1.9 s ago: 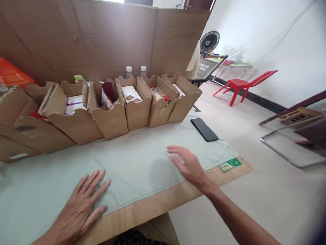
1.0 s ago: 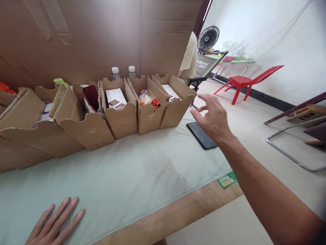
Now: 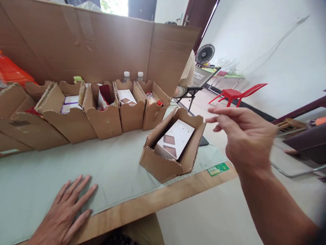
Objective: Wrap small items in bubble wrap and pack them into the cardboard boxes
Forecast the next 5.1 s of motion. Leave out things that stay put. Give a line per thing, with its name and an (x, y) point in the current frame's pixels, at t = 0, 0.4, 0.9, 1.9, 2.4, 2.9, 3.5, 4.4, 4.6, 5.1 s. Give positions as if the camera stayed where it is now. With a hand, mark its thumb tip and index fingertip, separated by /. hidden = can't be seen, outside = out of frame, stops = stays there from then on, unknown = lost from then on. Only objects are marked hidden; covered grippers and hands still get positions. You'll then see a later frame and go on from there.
cardboard box holding a white carton: (174, 146) (173, 144) (134, 131) (126, 125) stops
long bubble wrap strip: hidden hidden hidden outside outside outside (73, 211) (73, 205) outside (29, 218)
left hand: (89, 208)/(98, 187) (151, 191)/(141, 160) (116, 154)/(108, 140) (60, 194)/(65, 180) outside outside outside/(122, 220) (43, 205)/(45, 207) outside/(17, 229) outside/(59, 242)
right hand: (215, 116)/(212, 113) (194, 126)/(181, 126) (167, 132)/(153, 128) unknown

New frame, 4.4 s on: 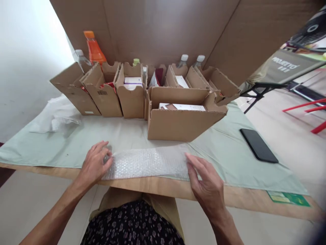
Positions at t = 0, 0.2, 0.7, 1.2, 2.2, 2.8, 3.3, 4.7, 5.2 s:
long bubble wrap strip: (147, 163) (114, 168) (121, 160) (126, 152) (125, 152) (126, 154) (122, 159) (177, 138) (153, 104)
left hand: (109, 156)/(108, 158) (98, 176)/(96, 164) (108, 195)/(118, 184) (117, 172)/(114, 155) (117, 170)/(122, 165) (119, 167)/(124, 160) (118, 167)/(123, 159) (136, 161)/(137, 151) (135, 162)/(140, 160)
right hand: (191, 165)/(183, 153) (151, 139)/(136, 137) (147, 194)/(132, 180) (136, 169)/(137, 157) (137, 169)/(133, 164) (139, 167)/(134, 160) (137, 167)/(133, 159) (178, 153)/(176, 141) (155, 101)/(156, 105)

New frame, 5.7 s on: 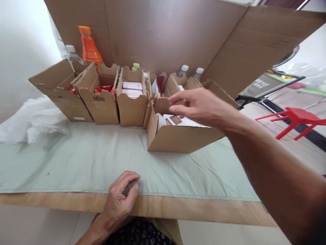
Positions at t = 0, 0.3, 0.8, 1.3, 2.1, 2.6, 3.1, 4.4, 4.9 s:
cardboard box holding a white carton: (182, 129) (182, 129) (202, 148) (168, 142) (262, 169) (256, 154) (240, 121) (228, 113) (228, 113)
cardboard box holding a red cracker bag: (220, 93) (220, 93) (220, 93) (220, 93) (220, 93) (220, 93) (220, 93) (218, 117) (280, 215)
long bubble wrap strip: (160, 121) (160, 121) (172, 143) (141, 146) hidden hidden hidden hidden hidden
left hand: (134, 182)/(139, 180) (139, 167)/(134, 147) (174, 177)/(169, 154) (149, 176)/(135, 153) outside/(268, 233) (188, 180)/(194, 172) (186, 179)/(192, 173) (184, 164)/(185, 151) (207, 167)/(196, 140)

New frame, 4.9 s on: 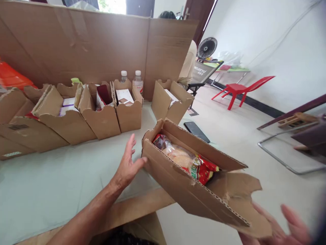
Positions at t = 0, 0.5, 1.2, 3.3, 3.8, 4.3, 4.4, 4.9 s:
cardboard box holding a red cracker bag: (196, 174) (128, 182) (102, 130) (88, 134) stops
wide bubble wrap sheet: hidden hidden hidden outside outside (42, 203) (68, 205) (102, 185)
left hand: (145, 155)/(138, 134) (95, 206)/(92, 182) (75, 163)/(71, 154) outside unknown

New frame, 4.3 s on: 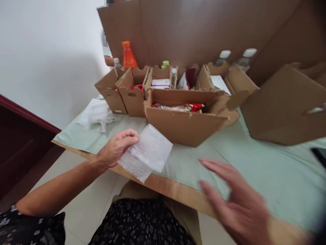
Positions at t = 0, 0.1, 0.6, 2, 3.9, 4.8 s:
wide bubble wrap sheet: (147, 153) (161, 165) (177, 166) (191, 186) (228, 210) (197, 184)
left hand: (140, 138)/(135, 140) (160, 148)/(153, 151) (158, 158)/(158, 145) (154, 183)/(171, 174) (178, 170)/(180, 177) (174, 185)/(185, 177)
right hand: (187, 188)/(189, 167) (173, 186)/(178, 162) (215, 173)/(212, 169) unknown

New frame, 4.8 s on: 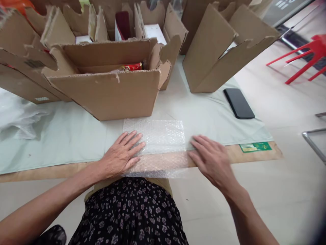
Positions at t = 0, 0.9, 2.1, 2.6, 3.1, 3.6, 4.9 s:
wide bubble wrap sheet: (155, 146) (146, 153) (137, 156) (123, 162) (117, 145) (118, 148) (115, 149)
left hand: (137, 156)/(145, 145) (119, 161)/(120, 147) (115, 134)/(116, 134) (121, 173)/(130, 156) (118, 158)/(117, 143) (121, 168)/(121, 157) (114, 146)/(114, 140)
right hand: (184, 155)/(182, 143) (176, 154)/(173, 156) (165, 173)/(165, 151) (139, 192)/(131, 186) (141, 170)/(144, 146) (141, 159)/(133, 159) (131, 155)/(128, 147)

